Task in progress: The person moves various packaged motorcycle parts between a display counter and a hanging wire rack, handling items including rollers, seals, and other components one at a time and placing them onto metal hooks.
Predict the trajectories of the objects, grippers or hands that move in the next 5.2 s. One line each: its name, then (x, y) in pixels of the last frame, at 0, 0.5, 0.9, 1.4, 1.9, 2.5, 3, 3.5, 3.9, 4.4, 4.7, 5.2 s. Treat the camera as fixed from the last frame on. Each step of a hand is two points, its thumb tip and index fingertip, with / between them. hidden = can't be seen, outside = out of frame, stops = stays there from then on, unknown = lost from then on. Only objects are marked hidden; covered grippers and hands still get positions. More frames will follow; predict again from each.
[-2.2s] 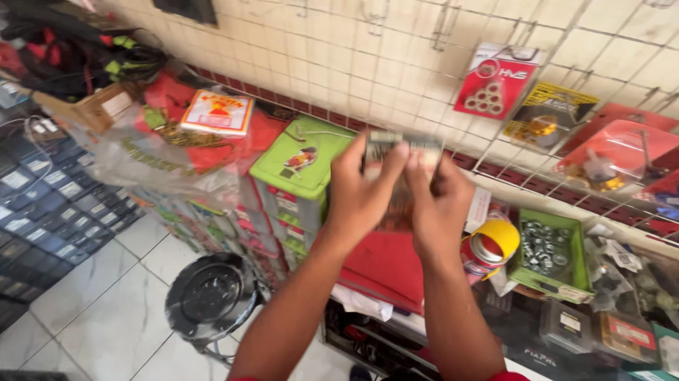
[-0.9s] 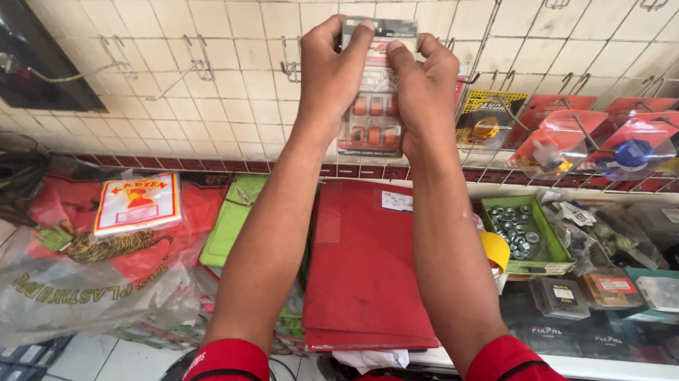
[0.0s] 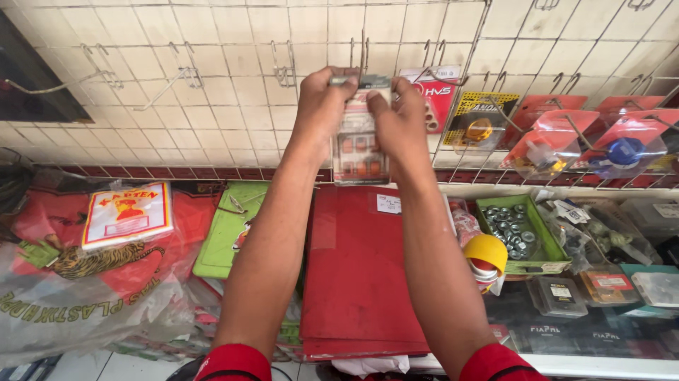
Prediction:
beige and black blister pack of orange rollers: (361, 129) (355, 107) (357, 95) (351, 93) (359, 91) (358, 102) (358, 102) hidden hidden hidden hidden hidden
left hand: (355, 77)/(363, 75) (354, 73)/(349, 77) (351, 68)/(331, 74) (356, 85)/(346, 62) (353, 86)/(346, 59) (334, 189)/(327, 156) (319, 286)/(302, 253) outside outside outside outside outside
right hand: (370, 90)/(369, 83) (371, 90)/(380, 93) (358, 94)/(368, 61) (357, 85)/(356, 75) (357, 113)/(362, 90) (338, 193)/(338, 161) (323, 286)/(311, 253) outside outside outside outside outside

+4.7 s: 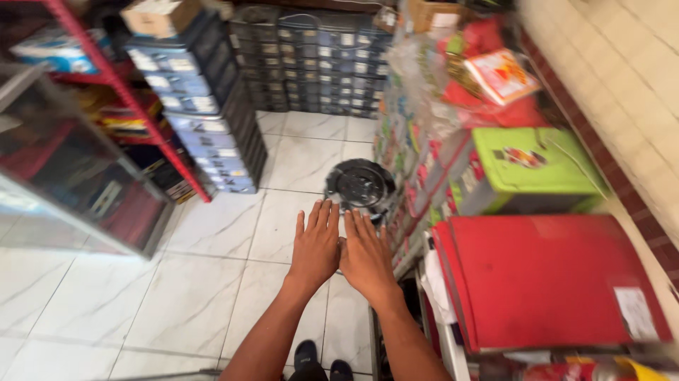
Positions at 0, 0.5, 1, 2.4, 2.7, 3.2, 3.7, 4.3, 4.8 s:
green earbuds box: hidden hidden outside hidden hidden hidden outside outside (356, 323)
left hand: (338, 241)/(334, 206) (242, 278)/(224, 247) outside outside unknown
right hand: (344, 241)/(351, 212) (248, 279)/(245, 247) outside outside outside outside outside outside (363, 299)/(370, 277)

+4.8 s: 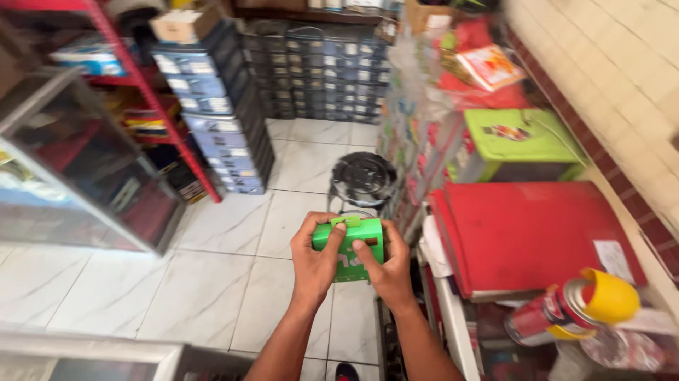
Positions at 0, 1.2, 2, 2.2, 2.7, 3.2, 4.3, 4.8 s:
green earbuds box: (349, 249) (429, 203) (582, 154) (629, 121) (672, 124) outside outside outside
left hand: (340, 224)/(341, 224) (430, 147)/(431, 145) (609, 52)/(611, 50) outside outside outside (589, 130)/(620, 117) (537, 183)/(543, 179)
right hand: (357, 242)/(363, 226) (438, 162)/(441, 161) (634, 71)/(627, 76) outside/(677, 22) outside (675, 57)/outside (579, 135)/(628, 106) (506, 196)/(547, 189)

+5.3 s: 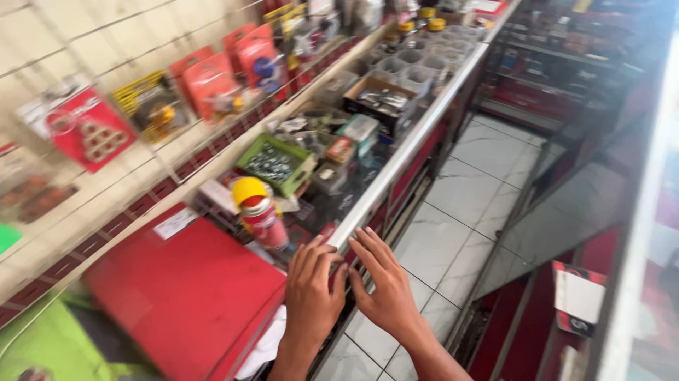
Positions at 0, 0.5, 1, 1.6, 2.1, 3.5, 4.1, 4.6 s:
black and red TDR roller pack: hidden outside outside outside outside outside (557, 159) (473, 136)
left hand: (343, 265)/(338, 257) (488, 293)/(482, 273) (571, 289)/(574, 269) (608, 246)/(619, 231) (598, 216)/(610, 203) outside (540, 147)/(544, 152) (451, 136)/(455, 139)
right hand: (351, 270)/(350, 237) (500, 306)/(511, 273) (580, 302)/(602, 275) (611, 262)/(652, 249) (609, 225)/(646, 216) outside (586, 135)/(588, 132) (488, 124)/(498, 108)

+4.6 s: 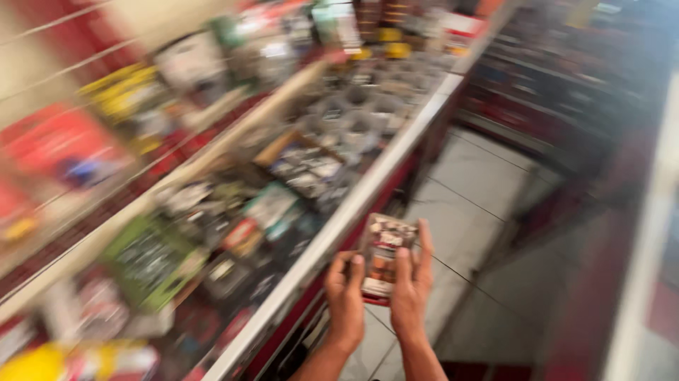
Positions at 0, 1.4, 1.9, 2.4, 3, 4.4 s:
black and red TDR roller pack: (386, 258) outside outside outside hidden hidden
left hand: (356, 257)/(365, 257) outside outside outside unknown
right hand: (401, 252)/(421, 222) outside outside outside unknown

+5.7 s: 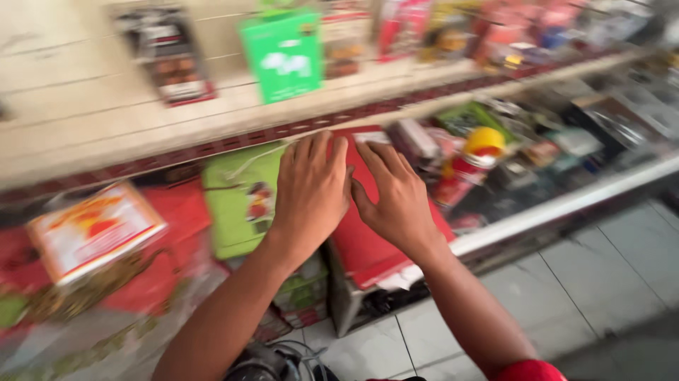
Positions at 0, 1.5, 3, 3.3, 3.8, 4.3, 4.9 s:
left hand: (346, 172)/(342, 144) outside outside outside outside outside outside
right hand: (354, 182)/(361, 143) outside outside outside outside outside outside

